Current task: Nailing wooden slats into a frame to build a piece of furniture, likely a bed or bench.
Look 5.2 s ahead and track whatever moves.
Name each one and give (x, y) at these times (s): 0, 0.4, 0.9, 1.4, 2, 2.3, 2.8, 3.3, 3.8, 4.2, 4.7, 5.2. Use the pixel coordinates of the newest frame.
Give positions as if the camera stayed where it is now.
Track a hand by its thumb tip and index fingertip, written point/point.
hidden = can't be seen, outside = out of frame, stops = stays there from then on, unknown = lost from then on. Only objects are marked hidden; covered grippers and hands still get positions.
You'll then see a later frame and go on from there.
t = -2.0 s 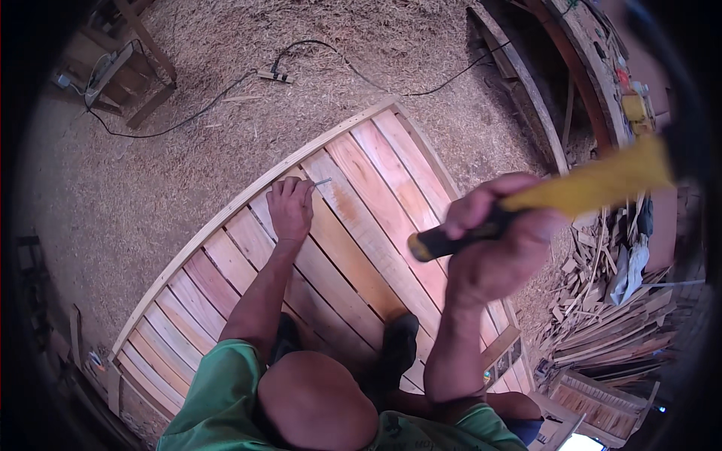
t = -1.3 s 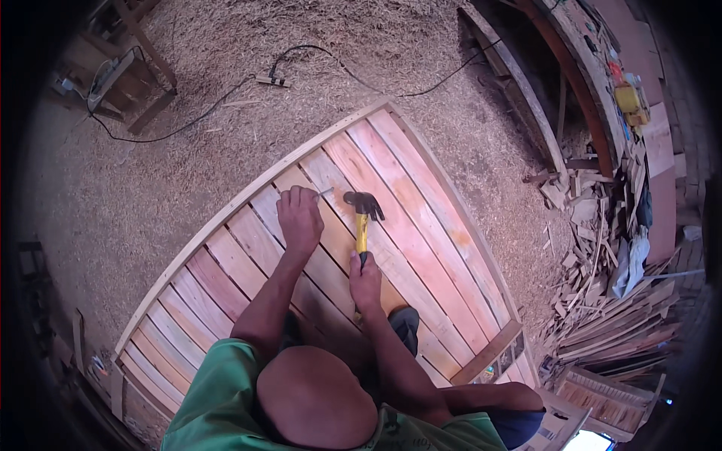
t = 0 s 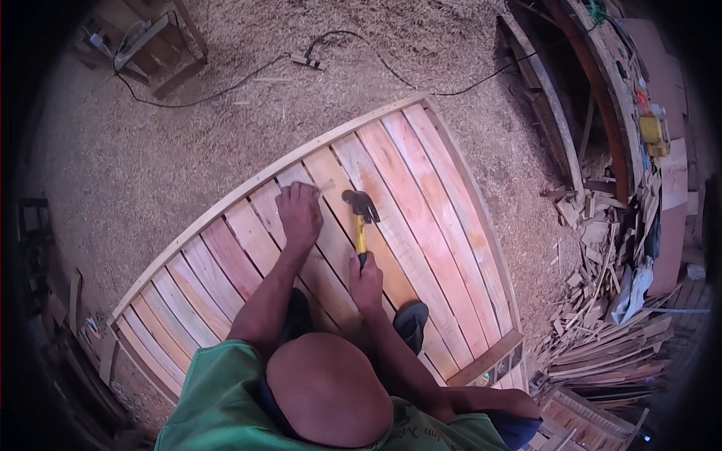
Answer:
yellow and black claw hammer: (361, 240) (368, 230) (560, 240) (359, 239) (357, 208) (500, 283) (343, 247) (320, 222) (313, 250) (424, 225) (462, 292) (449, 323)
thin metal nail punch: (324, 188) (289, 205) (296, 200) (296, 198) (271, 217) (273, 217) (282, 232) (250, 233) (252, 233) (275, 264) hidden hidden
left hand: (316, 194)/(314, 190) (283, 210)/(281, 206) (288, 204)/(287, 200) (291, 206)/(289, 204) (264, 222)/(263, 219) (266, 221)/(265, 218) (271, 237)/(270, 234) (242, 239)/(241, 237) (244, 239)/(242, 236) (269, 269)/(265, 266) (241, 203)/(257, 174) (349, 93)/(383, 87)
right hand: (354, 253)/(359, 263) (361, 243)/(368, 250) (592, 286)/(523, 198) (353, 253)/(360, 257) (348, 226)/(349, 239) (495, 325)/(412, 236) (341, 260)/(350, 260) (317, 240)/(328, 248) (314, 258)/(325, 256) (430, 236)/(443, 227) (459, 309)/(469, 305) (484, 346)/(491, 347)

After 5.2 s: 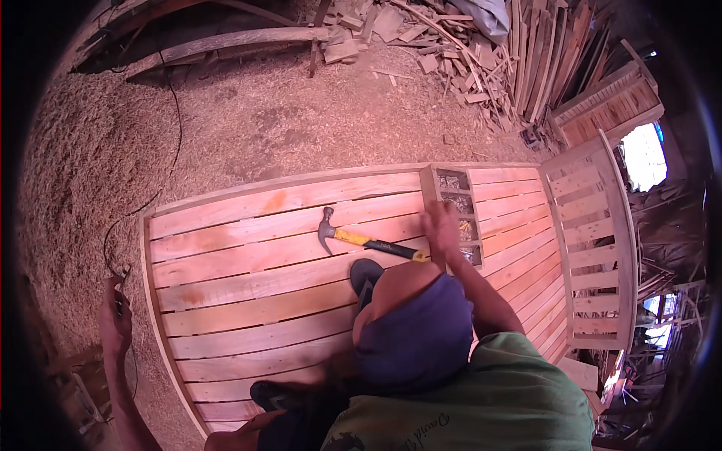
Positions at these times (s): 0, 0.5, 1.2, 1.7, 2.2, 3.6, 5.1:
yellow and black claw hammer: (370, 242) (370, 242) (370, 242) (370, 242) hidden (387, 288) (412, 220)
wooden compartment box of nails: (455, 214) (457, 216) (453, 220) (468, 211) (465, 219) (428, 84) hidden
left hand: (120, 304)/(117, 278) (99, 259)/(96, 235) (320, 151)/(334, 146) (450, 182)/(453, 179) (420, 195)/(418, 184) (382, 105)/(373, 96) (396, 11)/(395, 13)
right hand: (424, 213)/(433, 203) (470, 218)/(484, 212) (476, 233)/(470, 246) (460, 232)/(461, 239) (454, 223)/(455, 230) (408, 297)/(412, 299) (407, 224)/(403, 225)

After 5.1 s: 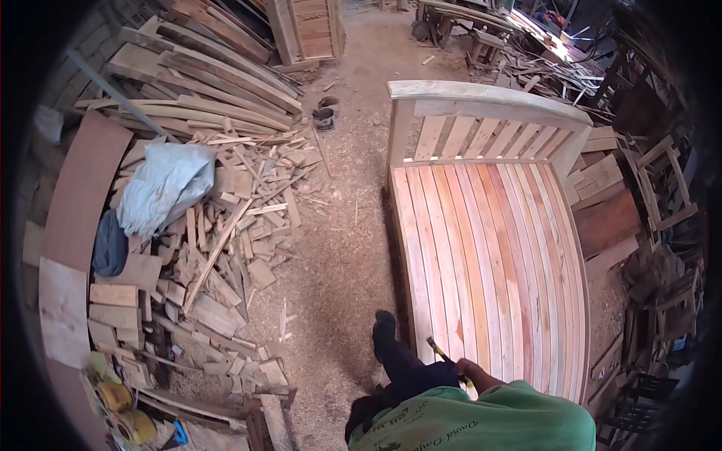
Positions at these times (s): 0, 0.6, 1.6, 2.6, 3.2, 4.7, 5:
yellow and black claw hammer: (444, 357) (443, 282) (430, 232) (329, 186) (361, 164) (368, 160) (369, 164)
left hand: (264, 390)/(258, 382) (262, 332)/(259, 330) outside (468, 108)/(473, 113) (467, 96)/(483, 106) (468, 104)/(475, 110) (476, 106)/(478, 108)
right hand: (451, 368)/(452, 372) (441, 295)/(446, 301) (423, 234)/(421, 242) (322, 163)/(318, 171) (359, 150)/(357, 163) (354, 149)/(353, 155) (353, 154)/(354, 159)

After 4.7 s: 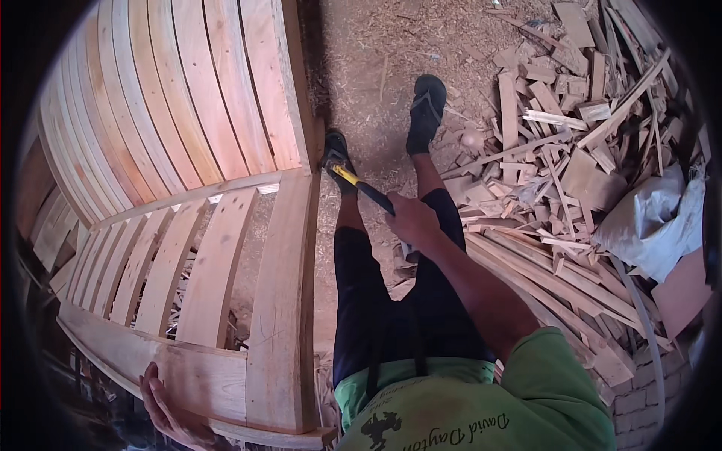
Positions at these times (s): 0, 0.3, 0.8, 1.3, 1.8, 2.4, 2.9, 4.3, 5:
yellow and black claw hammer: (363, 187) (363, 182) (365, 174) (364, 171) (355, 172) (354, 152) stops
left hand: (160, 392)/(150, 367) (148, 381)/(151, 363) (178, 354)/(169, 339) (309, 188)/(307, 182) (321, 178)/(319, 178) (348, 197)/(344, 186) (322, 115)/(323, 114) (323, 156)/(322, 159) (323, 155)/(320, 156)
right hand: (393, 213)/(395, 199) (400, 205)/(395, 194) (410, 185)/(409, 183) (410, 175)/(408, 173) (403, 178)/(402, 169) (380, 171)/(382, 167) (391, 173)/(390, 168) (396, 153)/(397, 144) (391, 157)/(393, 147)

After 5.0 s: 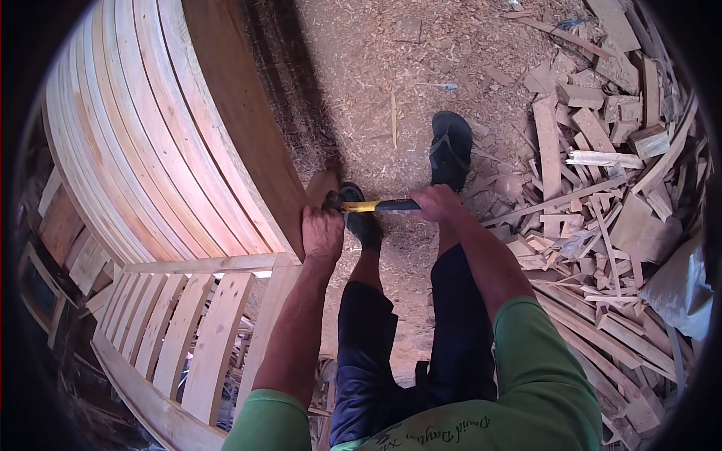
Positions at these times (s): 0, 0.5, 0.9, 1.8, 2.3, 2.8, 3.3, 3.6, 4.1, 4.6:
yellow and black claw hammer: (377, 206) (414, 189) (530, 213) (295, 283) (197, 304) (134, 352) (96, 345) (97, 305) (114, 279) (114, 275)
left hand: (331, 219)/(329, 219) (383, 215)/(380, 215) (548, 271)/(540, 260) (227, 404)/(222, 397) (226, 373)/(223, 369) (186, 344)/(188, 344) (163, 327)/(165, 329) (150, 304)/(155, 305) (142, 257)/(149, 251) (130, 254)/(136, 244)
right hand: (413, 212)/(416, 199) (442, 206)/(452, 197) (521, 248)/(538, 243) (381, 291)/(387, 266) (212, 325)/(209, 306) (134, 369)/(130, 356) (89, 349)/(85, 345) (88, 301)/(86, 299) (105, 275)/(106, 271) (110, 272)/(110, 268)

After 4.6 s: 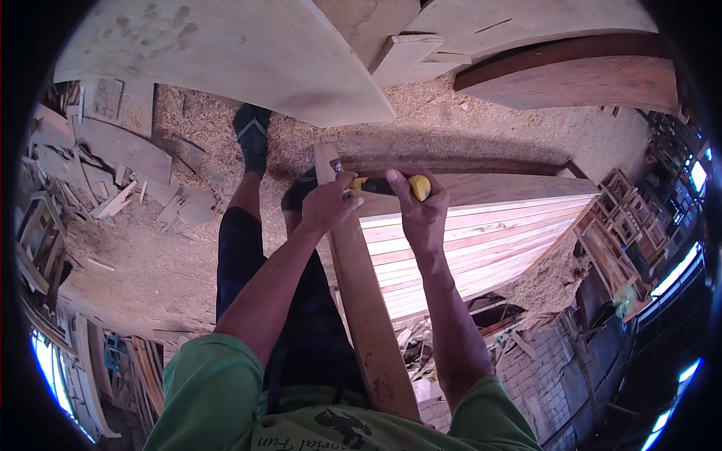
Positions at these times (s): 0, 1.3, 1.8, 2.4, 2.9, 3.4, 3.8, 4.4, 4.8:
yellow and black claw hammer: (372, 185) (343, 189) (323, 117) (303, 113) (314, 187) (314, 182) (342, 188) (344, 160) (348, 156)
wide pale wooden board: (237, 59) (209, 41) (198, 47) (208, 58) outside (552, 59) (554, 40) (516, 33) (516, 33)
left hand: (358, 199)/(351, 175) (348, 196)/(340, 184) (321, 207)/(321, 202) (193, 108)/(191, 98) (317, 98)/(299, 72) (527, 84)/(472, 53) (539, 58)/(475, 23) (346, 205)/(337, 203) (363, 212)/(345, 201)
right hand: (390, 174)/(393, 173) (357, 96)/(345, 105) (307, 106)/(308, 107) (290, 105)/(293, 107) (239, 188)/(246, 181) (241, 179)/(244, 168) (268, 148)/(275, 132) (346, 86)/(345, 90) (343, 74)/(345, 81)

